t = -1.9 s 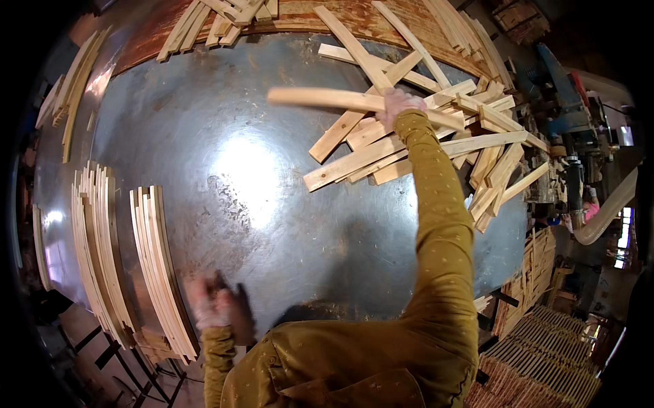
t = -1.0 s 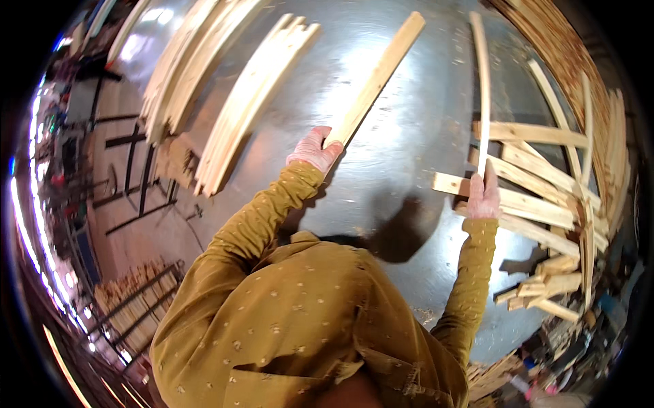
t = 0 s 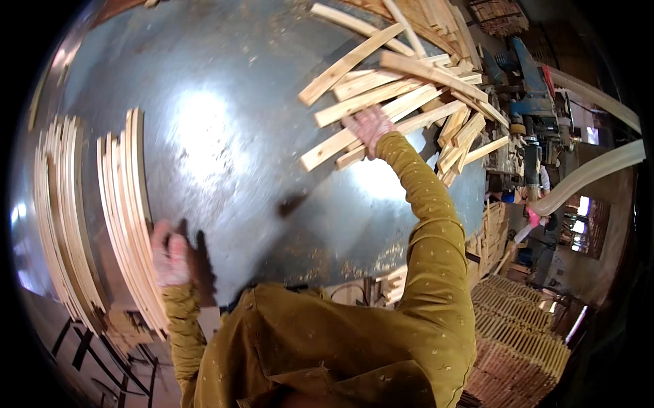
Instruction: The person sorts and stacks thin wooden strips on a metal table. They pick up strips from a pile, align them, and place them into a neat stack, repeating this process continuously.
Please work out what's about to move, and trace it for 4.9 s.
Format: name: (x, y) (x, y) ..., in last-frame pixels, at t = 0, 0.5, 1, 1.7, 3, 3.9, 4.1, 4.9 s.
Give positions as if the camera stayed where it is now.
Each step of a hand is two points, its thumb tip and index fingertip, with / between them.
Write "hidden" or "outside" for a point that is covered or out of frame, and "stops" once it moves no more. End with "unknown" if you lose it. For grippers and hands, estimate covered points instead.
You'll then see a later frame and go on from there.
small bunch of wooden strips: (368, 130) (231, 117) (263, 172) (238, 195) hidden hidden hidden hidden
pale wooden strip: hidden hidden hidden (407, 127) (411, 118) (202, 197) (173, 184) (163, 230)
pale wooden strip: (445, 80) (445, 80) (445, 80) (445, 80) (445, 80) (389, 119) (354, 152) (229, 203)
pale wooden strip: hidden hidden hidden hidden hidden (382, 156) (382, 156) (265, 204)
left hand: (179, 237)/(163, 225) (307, 209)/(272, 173) (251, 171)/(256, 176) (165, 265)/(135, 260) (235, 243)/(207, 226) (221, 234)/(229, 229) (203, 243)/(177, 241) (257, 230)/(255, 219)
right hand: (364, 156)/(351, 119) (236, 150)/(198, 76) (286, 183)/(267, 195) (241, 214)/(232, 211) (360, 125)/(353, 118) (346, 146)/(347, 117) (311, 168)/(299, 125) (258, 162)/(244, 172)

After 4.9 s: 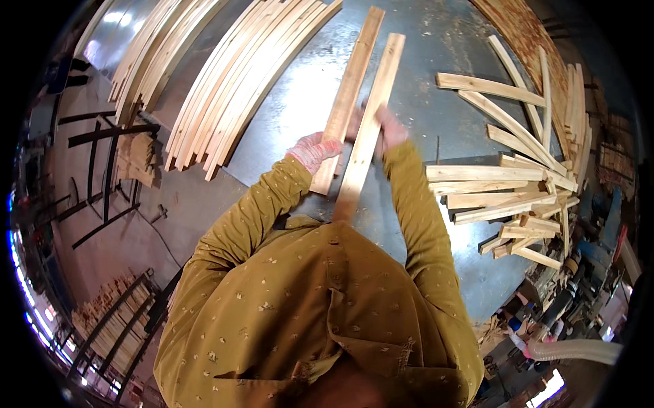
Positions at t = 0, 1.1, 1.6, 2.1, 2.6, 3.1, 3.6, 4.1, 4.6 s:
pale wooden strip: (490, 88) (459, 73) (331, 65) (284, 75) hidden hidden hidden hidden hidden
pale wooden strip: (513, 129) (513, 129) (507, 129) (314, 63) hidden hidden hidden hidden hidden
pale wooden strip: (519, 82) (519, 82) (519, 82) (519, 82) (519, 82) (519, 82) (519, 82) (519, 82) (484, 75)
pale wooden strip: hidden hidden hidden (567, 144) (558, 132) (535, 149) (427, 73) (343, 96) (295, 72)
pale wooden strip: hidden hidden hidden hidden hidden (453, 110) (428, 148) (340, 100) (305, 79)
left hand: (340, 147)/(342, 143) (346, 96)/(348, 95) (309, 120)/(291, 103) (278, 133)/(259, 97) (341, 137)/(325, 104) (375, 130)/(360, 103) (422, 92)/(413, 102) (321, 152)/(310, 116) (277, 138)/(251, 107)
right hand: (384, 102)/(364, 102) (437, 83)/(450, 88) (481, 118)/(492, 96) (322, 43)/(336, 44) (532, 136)/(559, 128) (513, 161)/(526, 137) (443, 122)/(410, 126) (365, 86)/(392, 65) (480, 49)/(484, 44)

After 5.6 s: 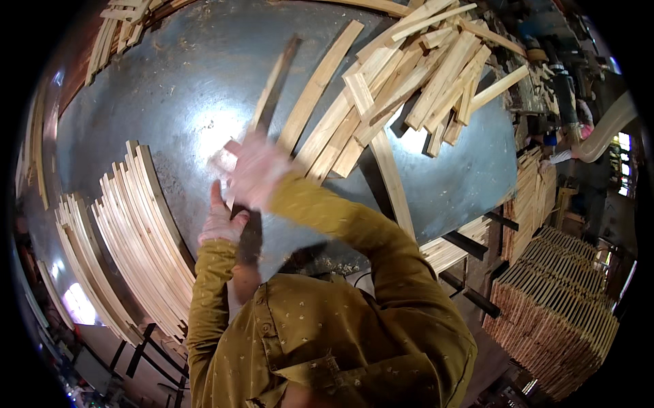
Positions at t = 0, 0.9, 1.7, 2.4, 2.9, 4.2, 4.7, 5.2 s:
pale wooden strip: (255, 153) (183, 205) (99, 255) hidden hidden hidden hidden hidden
pale wooden strip: (312, 90) (221, 171) (183, 222) (186, 223) hidden hidden hidden hidden
pale wooden strip: hidden hidden (232, 108) (262, 80) (207, 88) hidden hidden hidden
pale wooden strip: hidden hidden hidden (292, 22) (292, 22) (167, 219) hidden hidden
pale wooden strip: hidden hidden hidden hidden hidden hidden (389, 10) (393, 27)
left hand: (239, 215)/(215, 187) (210, 274)/(226, 265) (126, 287)/(119, 286) (120, 286)/(100, 288) (275, 177)/(270, 156) (195, 235)/(171, 221) (171, 46)/(144, 42) (232, 141)/(242, 137)
right hand: (234, 193)/(226, 160) (205, 174)/(222, 164) (161, 222)/(163, 197) (289, 93)/(299, 61) (194, 110)/(198, 118) (264, 58)/(263, 40) (282, 111)/(288, 81) (391, 34)/(395, 10)

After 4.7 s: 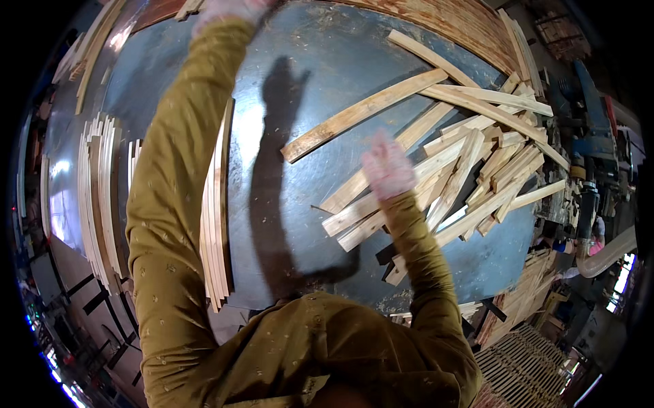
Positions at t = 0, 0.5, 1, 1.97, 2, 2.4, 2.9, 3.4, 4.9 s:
pale wooden strip: (360, 110) (343, 114) (276, 175) (232, 209) (232, 209) hidden hidden hidden hidden
pale wooden strip: (490, 112) (473, 112) (341, 168) hidden hidden hidden hidden hidden hidden
pale wooden strip: (399, 184) (399, 184) (399, 184) (403, 186) (403, 183) (359, 224) (267, 231) (225, 224) hidden
pale wooden strip: hidden hidden hidden (396, 150) (395, 152) (374, 207) (336, 196) (317, 199) (434, 331)
left hand: (293, 38)/(264, 15) (311, 162)/(316, 159) (273, 222)/(270, 216) (359, 226)/(344, 177) (358, 229)/(342, 180) (331, 276)/(356, 264) (256, 234)/(286, 234) (246, 259)/(221, 244) (220, 223)/(206, 208)
right hand: (365, 156)/(381, 131) (469, 118)/(480, 97) (350, 130)/(348, 128) (388, 200)/(422, 201) (388, 201)/(418, 200) (375, 223)/(408, 212) (332, 208)/(321, 203) (312, 235)/(310, 227) (420, 331)/(417, 332)

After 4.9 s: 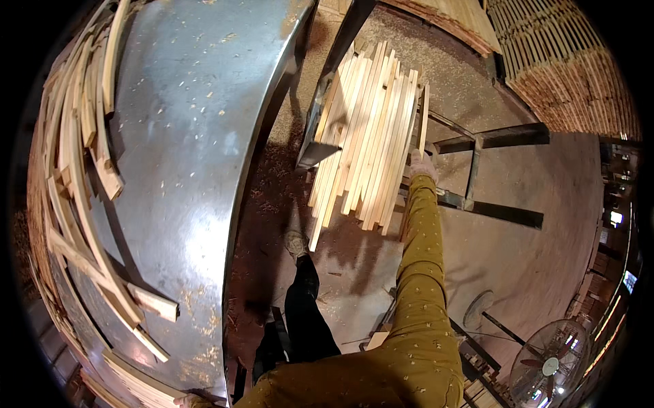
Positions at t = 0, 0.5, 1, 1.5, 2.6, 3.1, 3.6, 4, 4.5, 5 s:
pale wooden strip: hidden hidden (177, 385) (182, 387) outside outside outside hidden hidden hidden
row of aligned wooden strips: (143, 386) (143, 386) (143, 386) (187, 407) outside stops
left hand: (173, 383)/(164, 387) (213, 397)/(200, 399) (233, 402)/(240, 395) (240, 401)/(252, 399) unknown
right hand: (413, 153)/(419, 155) (364, 173)/(364, 155) (195, 392)/(175, 364) (205, 399)/(165, 372) outside outside outside (151, 401)/(143, 394) outside (130, 365)/(122, 350)

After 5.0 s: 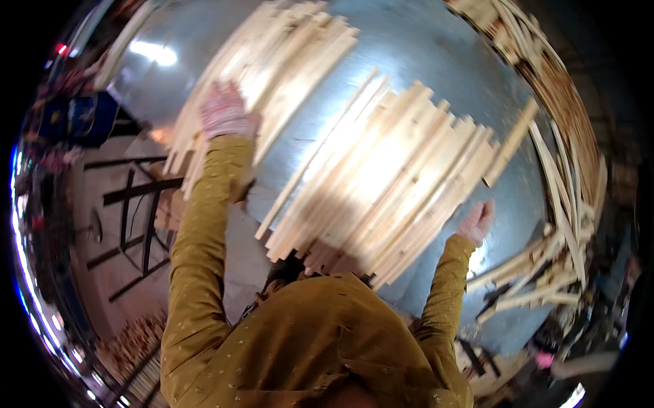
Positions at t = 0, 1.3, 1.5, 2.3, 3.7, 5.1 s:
row of aligned wooden strips: (378, 184) (531, 37) (421, 101) (350, 147) (300, 113) (195, 95)
stack of wooden strips: (261, 87) (261, 87) (261, 87) (261, 87) (237, 89) (162, 89)
left hand: (251, 113)/(231, 84) outside (334, 49)/(329, 29) (255, 123)/(248, 115) (207, 85)/(195, 91) (141, 135)/(129, 132)
right hand: (476, 200)/(486, 197) (576, 125)/(587, 120) (504, 132)/(509, 116) (402, 201)/(427, 185) (417, 205)/(424, 198) (267, 38)/(272, 16)

